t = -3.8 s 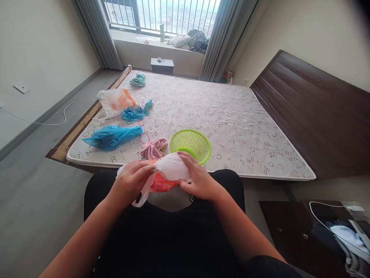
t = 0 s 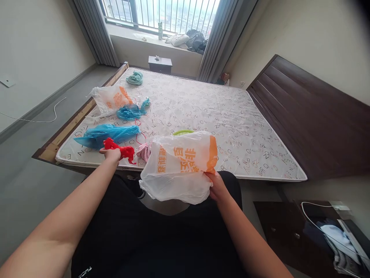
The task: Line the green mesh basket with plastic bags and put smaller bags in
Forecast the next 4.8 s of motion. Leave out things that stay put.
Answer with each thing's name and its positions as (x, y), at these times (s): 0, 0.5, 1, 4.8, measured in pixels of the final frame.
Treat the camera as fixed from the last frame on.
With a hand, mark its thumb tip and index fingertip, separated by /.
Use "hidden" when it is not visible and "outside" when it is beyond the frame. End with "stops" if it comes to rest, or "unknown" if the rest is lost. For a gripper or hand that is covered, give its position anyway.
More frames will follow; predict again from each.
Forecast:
white plastic bag with orange print: (178, 166) (177, 166) (170, 164) (122, 141)
small red plastic bag: (120, 150) (141, 146) (133, 145) (120, 158)
left hand: (120, 148)/(112, 144) (144, 151)/(134, 142) (131, 144)/(128, 140) unknown
right hand: (201, 171)/(199, 165) (198, 171)/(195, 166) (190, 171)/(194, 163) (152, 140)/(154, 136)

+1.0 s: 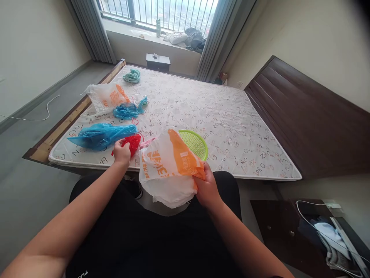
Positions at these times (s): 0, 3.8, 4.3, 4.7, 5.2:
white plastic bag with orange print: (171, 168) (120, 141) (121, 151) stops
small red plastic bag: (131, 144) (117, 158) hidden hidden hidden
blue bag with red drawstring: (101, 136) hidden hidden (146, 174) (148, 171)
right hand: (189, 172)/(193, 163) (150, 140)/(152, 136) (133, 155)/(142, 139) unknown

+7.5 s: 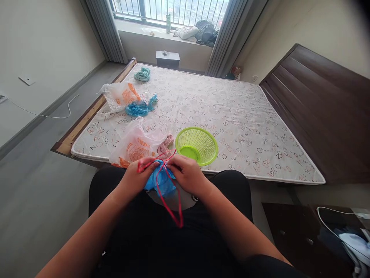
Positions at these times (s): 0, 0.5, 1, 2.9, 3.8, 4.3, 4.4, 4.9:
blue bag with red drawstring: (161, 179) (166, 183) (167, 181) (175, 163) (149, 167) (134, 168) (140, 167) (148, 165)
small black plastic bag: hidden hidden hidden (185, 158) (161, 167) (146, 172) (144, 173) (166, 162)
left hand: (159, 163)/(159, 165) (161, 166)/(163, 165) (159, 167)/(161, 165) (116, 156)/(122, 147) unknown
right hand: (168, 166)/(166, 170) (174, 161)/(169, 161) (172, 168)/(163, 163) (190, 145)/(184, 148) unknown

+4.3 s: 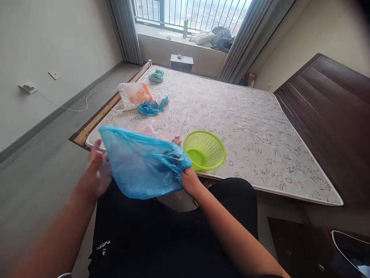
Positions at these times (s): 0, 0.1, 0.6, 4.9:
white plastic bag with orange print: (147, 127) (147, 127) (147, 127) (177, 140)
blue bag with red drawstring: (145, 164) (150, 163) (157, 162) (119, 130)
small black plastic bag: (155, 168) (152, 169) (173, 161) (139, 131)
left hand: (108, 152)/(114, 146) (141, 168)/(142, 161) (128, 158)/(129, 161) (136, 131)/(134, 128)
right hand: (167, 170)/(165, 157) (158, 178)/(157, 162) (191, 165)/(188, 167) (205, 157)/(203, 147)

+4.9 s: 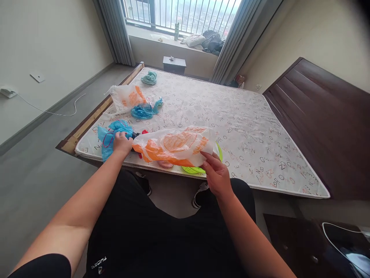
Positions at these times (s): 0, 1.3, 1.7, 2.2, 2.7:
white plastic bag with orange print: (175, 146) (159, 173) (177, 167) (186, 162) (184, 167)
small black plastic bag: (133, 137) (135, 148) stops
left hand: (130, 137)/(127, 134) (135, 161)/(138, 153) (140, 164)/(142, 156) (145, 165)/(143, 156) (141, 155)/(143, 156)
right hand: (203, 163)/(201, 152) (197, 181)/(180, 178) (204, 165)/(203, 157) (220, 156)/(217, 153) (214, 162)/(213, 157)

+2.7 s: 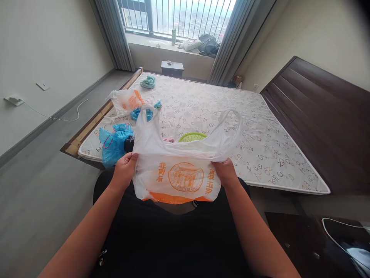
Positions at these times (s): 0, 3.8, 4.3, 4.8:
white plastic bag with orange print: (179, 164) (181, 143) (180, 147) (191, 150)
left hand: (139, 154)/(141, 155) (171, 159)/(174, 152) unknown
right hand: (207, 158)/(207, 154) (187, 150)/(190, 139) (186, 156)/(184, 156) (180, 167)/(176, 160)

